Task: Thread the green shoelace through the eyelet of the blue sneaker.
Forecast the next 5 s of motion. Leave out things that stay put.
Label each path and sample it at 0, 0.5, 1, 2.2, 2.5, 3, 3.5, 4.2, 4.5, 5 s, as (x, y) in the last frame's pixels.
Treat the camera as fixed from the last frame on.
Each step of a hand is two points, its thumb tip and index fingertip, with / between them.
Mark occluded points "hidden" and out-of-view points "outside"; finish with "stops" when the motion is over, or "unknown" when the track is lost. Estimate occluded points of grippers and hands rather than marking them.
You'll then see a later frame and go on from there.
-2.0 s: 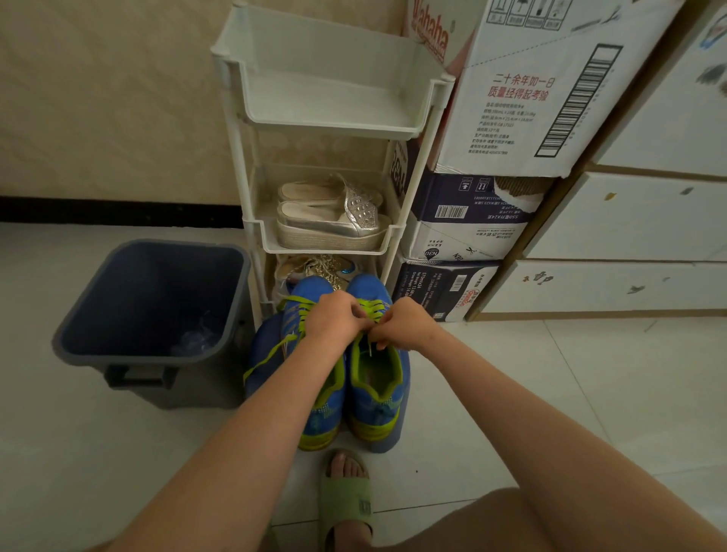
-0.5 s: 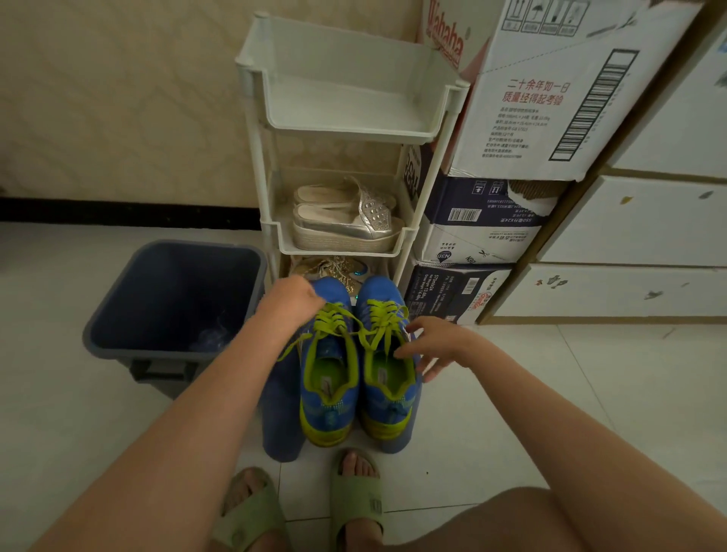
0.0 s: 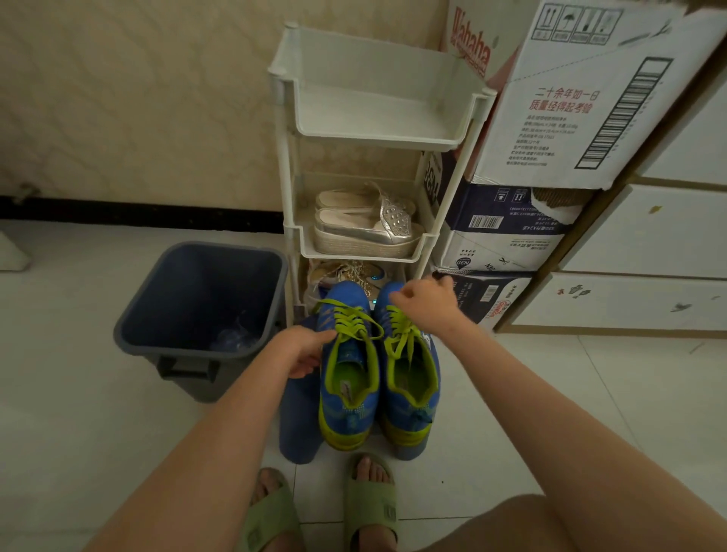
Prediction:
green shoelace: (350, 321) (347, 317) (342, 289) (348, 322) stops
left hand: (335, 332)/(323, 357) (329, 292)/(332, 295) (340, 221)/(340, 212) (331, 307)/(336, 309) (352, 327)/(354, 329) (338, 314)/(335, 330) (335, 324)/(332, 335) (326, 321)/(337, 321) (328, 315)/(338, 315) (346, 318)/(347, 317)
right hand: (394, 291)/(397, 298) (365, 288)/(360, 302) (365, 207)/(350, 231) (381, 283)/(375, 301) (363, 311)/(369, 321) (375, 309)/(373, 323) (352, 320)/(359, 325) (364, 315)/(368, 321) (365, 315)/(368, 321) (358, 313)/(364, 322)

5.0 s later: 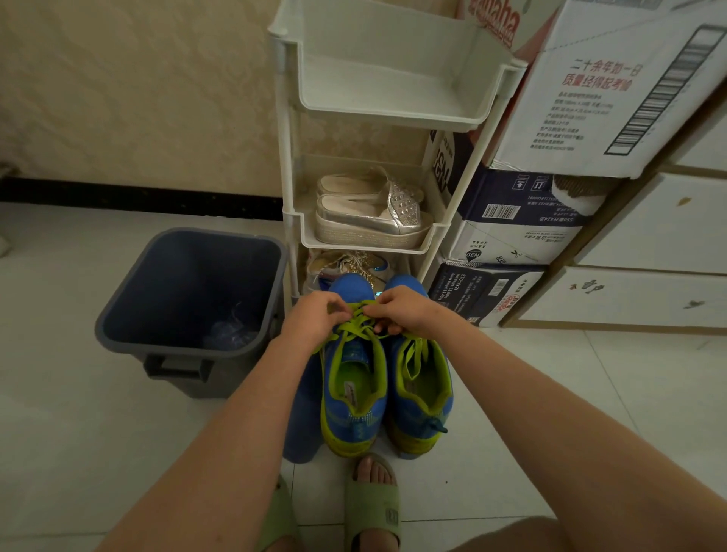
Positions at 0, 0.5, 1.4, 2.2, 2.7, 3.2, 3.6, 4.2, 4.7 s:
left hand: (350, 314)/(351, 313) (336, 308)/(342, 320) (332, 302)/(341, 303) (332, 302)/(339, 302) (336, 300)/(346, 296) (342, 300)/(342, 301) (331, 294)/(338, 305) (348, 295)/(344, 297) (341, 293)/(338, 298)
right hand: (364, 309)/(370, 319) (366, 310)/(371, 315) (352, 306)/(353, 304) (365, 302)/(367, 312) (366, 289)/(371, 294) (360, 297)/(360, 297) stops

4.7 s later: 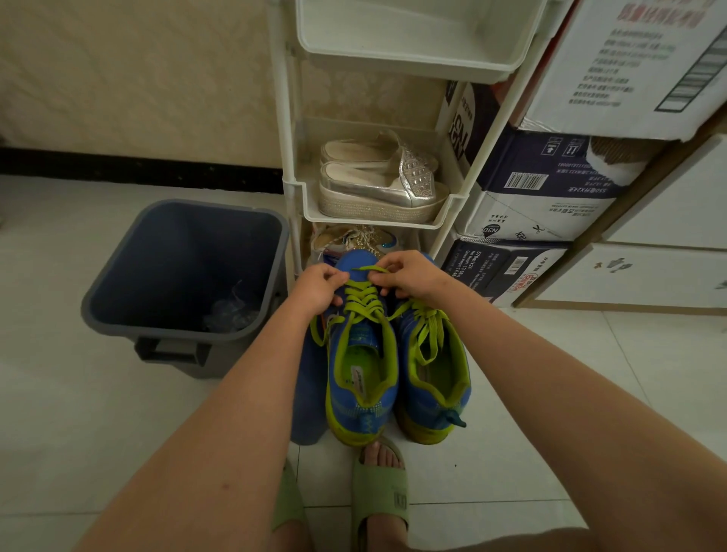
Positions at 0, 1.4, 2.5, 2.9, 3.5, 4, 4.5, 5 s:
left hand: (347, 271)/(344, 277) (339, 277)/(344, 276) (352, 287)/(345, 276) (352, 262)/(361, 268) (376, 277)/(368, 284) (373, 277)/(368, 281) (368, 273)/(368, 276) (337, 266)/(346, 269)
right hand: (369, 277)/(371, 276) (380, 269)/(378, 272) (374, 276)/(371, 272) (383, 264)/(381, 268) (382, 283)/(377, 276) (378, 291)/(371, 273) (378, 291)/(369, 274) (381, 281)/(367, 276)

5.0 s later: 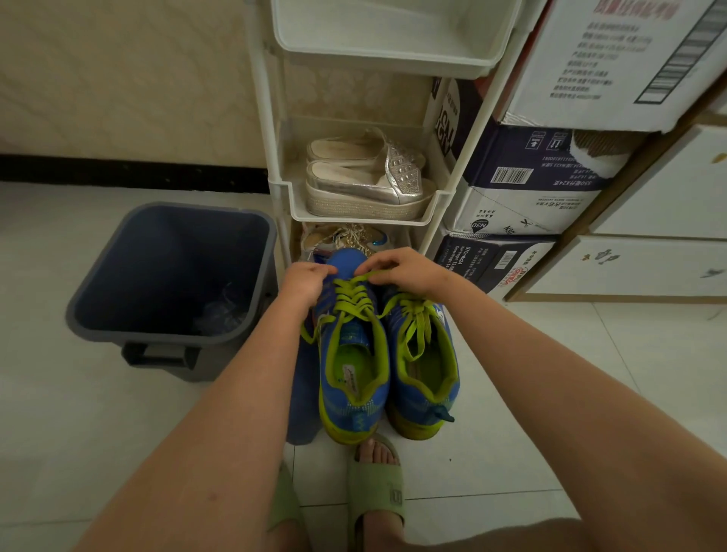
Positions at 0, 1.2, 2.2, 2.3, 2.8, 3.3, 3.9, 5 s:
left hand: (326, 265)/(335, 268) (334, 272)/(340, 283) (330, 288)/(333, 285) (330, 291)/(333, 285) (340, 277)/(340, 276) (326, 283)/(330, 282) (333, 291)/(333, 288) (338, 297)/(338, 293)
right hand: (370, 279)/(356, 274) (348, 274)/(345, 277) (365, 286)/(360, 282) (359, 287)/(356, 283) (356, 281)/(358, 282) (358, 284)/(359, 282) (353, 280)/(354, 280) (362, 294)/(363, 290)

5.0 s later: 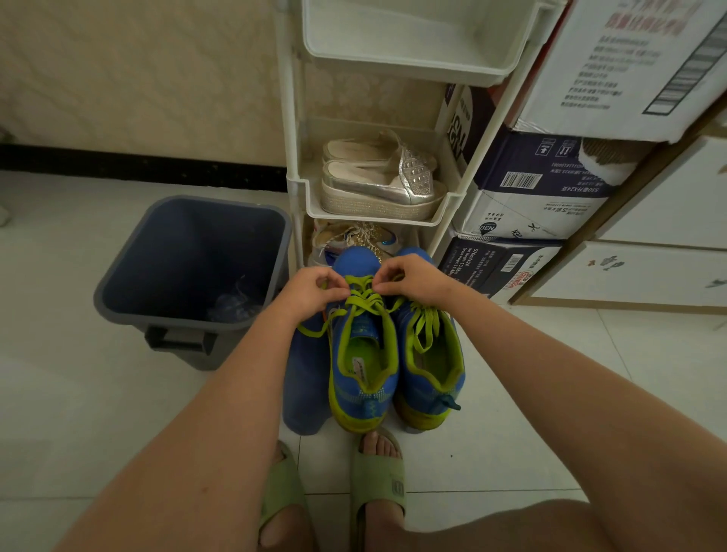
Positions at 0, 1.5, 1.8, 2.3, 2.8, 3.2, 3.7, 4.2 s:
right hand: (373, 289)/(374, 286) (380, 289)/(376, 286) (375, 289)/(373, 288) (384, 294)/(380, 292) (378, 287)/(376, 286) (378, 284)/(375, 284) (382, 301)/(379, 295) (381, 291)/(381, 293)

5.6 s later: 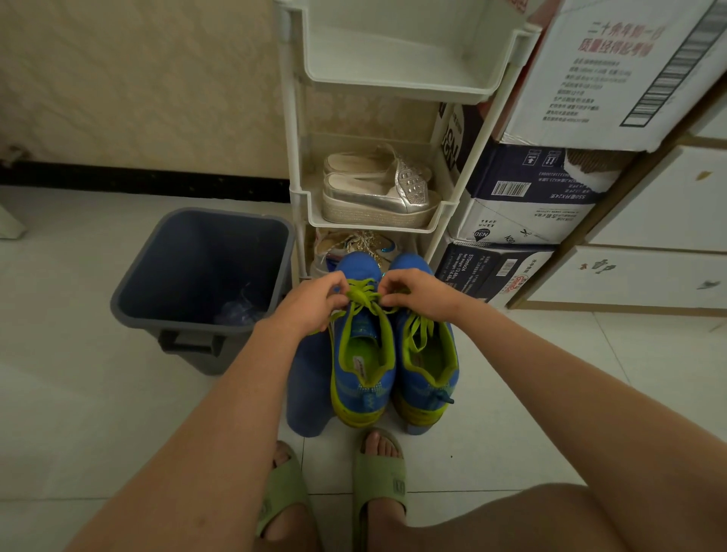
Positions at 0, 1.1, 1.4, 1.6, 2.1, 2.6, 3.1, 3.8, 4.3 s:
green shoelace: (361, 295) (362, 298) (358, 298) (357, 299) (358, 295) (360, 235) (363, 226) (350, 233) (338, 247)
left hand: (346, 295)/(345, 297) (337, 316)/(326, 317) (325, 307)/(311, 311) (328, 301)/(313, 304) (340, 228)/(351, 226) (375, 96)/(370, 66) (371, 96)/(362, 58) (373, 121)/(371, 90) (351, 153)/(347, 133)
right hand: (383, 302)/(382, 299) (404, 295)/(409, 312) (400, 299)/(405, 314) (401, 296)/(408, 313) (397, 244)/(388, 240) (391, 143)/(399, 106) (361, 158)/(371, 134) (340, 311)/(346, 308) (345, 284)/(353, 284)

